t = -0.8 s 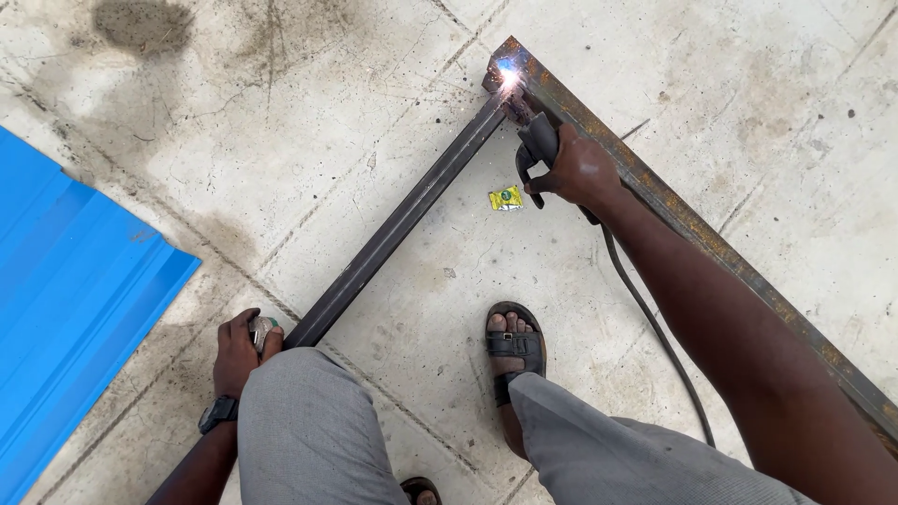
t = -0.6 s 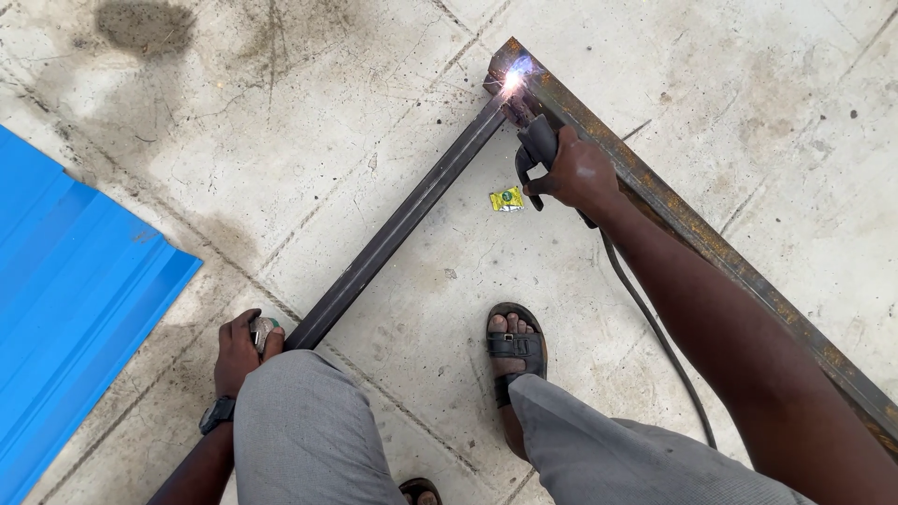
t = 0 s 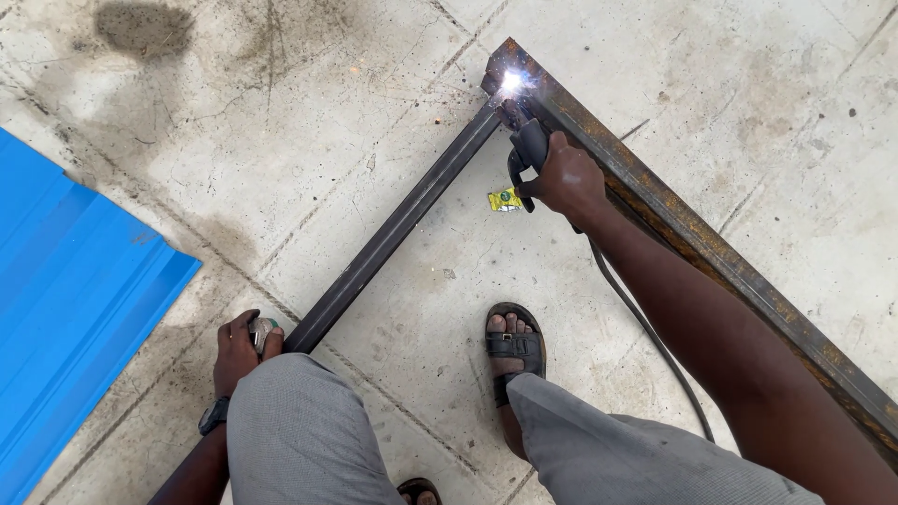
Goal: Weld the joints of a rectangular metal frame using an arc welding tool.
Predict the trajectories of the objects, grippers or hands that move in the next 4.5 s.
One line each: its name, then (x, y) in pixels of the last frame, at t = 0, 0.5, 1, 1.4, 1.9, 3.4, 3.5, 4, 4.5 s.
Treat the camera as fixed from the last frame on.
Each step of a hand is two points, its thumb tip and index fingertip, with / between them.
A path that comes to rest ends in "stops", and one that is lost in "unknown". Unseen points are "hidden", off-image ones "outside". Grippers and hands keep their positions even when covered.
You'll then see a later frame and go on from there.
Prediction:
black welding electrode holder: (536, 151) (537, 152) (539, 153) (538, 155) (529, 165) (529, 175) (528, 175) (534, 170) (531, 167)
right hand: (517, 193)/(553, 155) (513, 195)/(552, 157) (515, 196)/(553, 159) (513, 197)/(555, 158) (507, 208)/(542, 168) (520, 208)/(527, 181) (517, 207)/(526, 177) (524, 196)/(534, 170) (523, 194)/(532, 168)

